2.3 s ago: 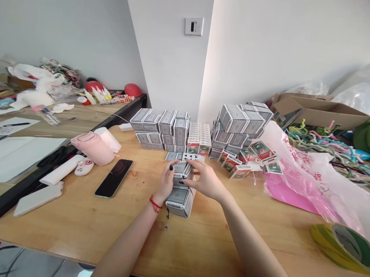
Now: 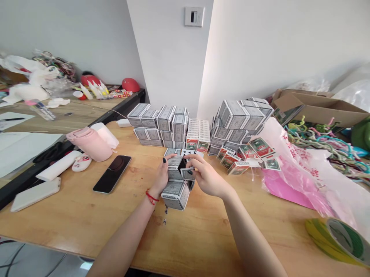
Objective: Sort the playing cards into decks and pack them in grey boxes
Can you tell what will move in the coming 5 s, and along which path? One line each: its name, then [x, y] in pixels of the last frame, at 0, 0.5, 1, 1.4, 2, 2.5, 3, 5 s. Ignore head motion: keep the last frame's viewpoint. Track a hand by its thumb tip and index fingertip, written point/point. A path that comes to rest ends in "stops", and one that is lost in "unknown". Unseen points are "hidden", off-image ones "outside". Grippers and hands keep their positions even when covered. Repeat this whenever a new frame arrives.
right hand: [199, 173]/[188, 173] [198, 170]/[190, 170] [191, 170]/[183, 169] [191, 170]/[182, 166] [191, 169]/[183, 161] [187, 168]/[180, 162] [185, 169]/[181, 155] [184, 167]/[177, 156]

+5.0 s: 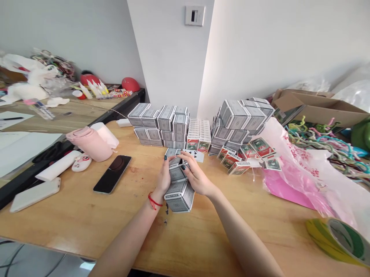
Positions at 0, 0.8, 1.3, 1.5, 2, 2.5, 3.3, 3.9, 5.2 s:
grey box structure of folded playing cards: [179, 184] [178, 184] [179, 186] [179, 186] [179, 186] [180, 185] [174, 177] [174, 177] [172, 175]
right hand: [185, 168]/[178, 156] [184, 167]/[178, 161] [188, 169]/[190, 174] [187, 169]/[187, 173] [185, 171]/[183, 172] [190, 172]/[186, 171] [187, 173]/[185, 173] [187, 172]/[187, 167] [185, 176]/[180, 169]

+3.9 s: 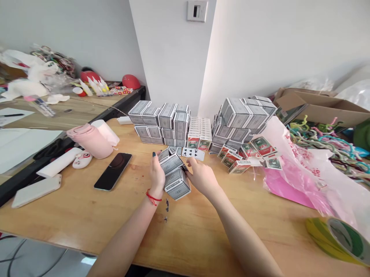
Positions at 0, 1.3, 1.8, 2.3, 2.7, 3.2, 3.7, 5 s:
right hand: [188, 170]/[188, 166] [186, 174]/[181, 167] [186, 169]/[186, 167] [185, 172]/[182, 171] [185, 171]/[184, 169] [189, 172]/[186, 170] [189, 171]/[186, 167] [187, 172]/[190, 180]

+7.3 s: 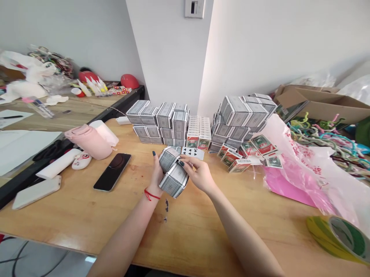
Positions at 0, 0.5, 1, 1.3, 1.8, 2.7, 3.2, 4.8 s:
grey box structure of folded playing cards: [173, 172] [175, 176] [177, 175] [177, 172] [177, 171] [175, 171] [174, 168] [171, 165]
left hand: [156, 154]/[167, 152] [172, 159]/[171, 155] [171, 160]/[170, 154] [173, 159]/[166, 152] [172, 160]/[164, 152] [167, 159]/[164, 153] unknown
right hand: [184, 165]/[179, 163] [184, 169]/[180, 167] [187, 171]/[181, 168] [187, 168]/[183, 164] [185, 167]/[179, 167] [189, 171]/[181, 168] [189, 168]/[184, 169] [186, 160]/[179, 162]

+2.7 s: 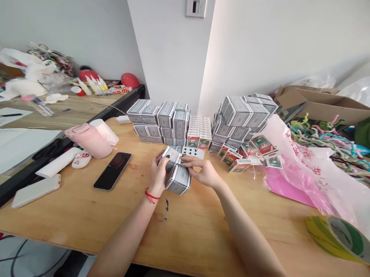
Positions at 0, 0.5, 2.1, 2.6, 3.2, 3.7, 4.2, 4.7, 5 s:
grey box structure of folded playing cards: [176, 170] [174, 167] [172, 164] [177, 165] [182, 166] [190, 170] [178, 165] [180, 163] [181, 164]
right hand: [189, 170]/[181, 168] [190, 168]/[185, 168] [186, 160]/[179, 162] [184, 166]/[186, 157] [185, 170]/[188, 155] [197, 183]/[191, 155] [187, 168]/[189, 149] [190, 159]/[190, 148] [190, 159]/[193, 146]

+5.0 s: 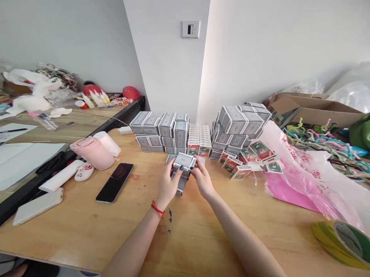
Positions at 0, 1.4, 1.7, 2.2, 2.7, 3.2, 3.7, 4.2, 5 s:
grey box structure of folded playing cards: [183, 172] [180, 173] [179, 175] [188, 178] [193, 174] [194, 176] [192, 176] [197, 180] [200, 182]
left hand: [182, 169]/[178, 158] [181, 154]/[188, 155] [187, 162]/[187, 154] [184, 164]/[185, 154] [186, 171]/[188, 155] [185, 173]/[188, 154] [184, 176]/[189, 156] [186, 179]/[194, 159] [187, 176]/[194, 170]
right hand: [192, 168]/[194, 154] [191, 167]/[191, 160] [191, 168]/[190, 160] [189, 178]/[190, 158] [195, 178]/[190, 161] [194, 178]/[190, 161] [188, 181]/[183, 163] [187, 183]/[186, 166] [189, 182]/[188, 163]

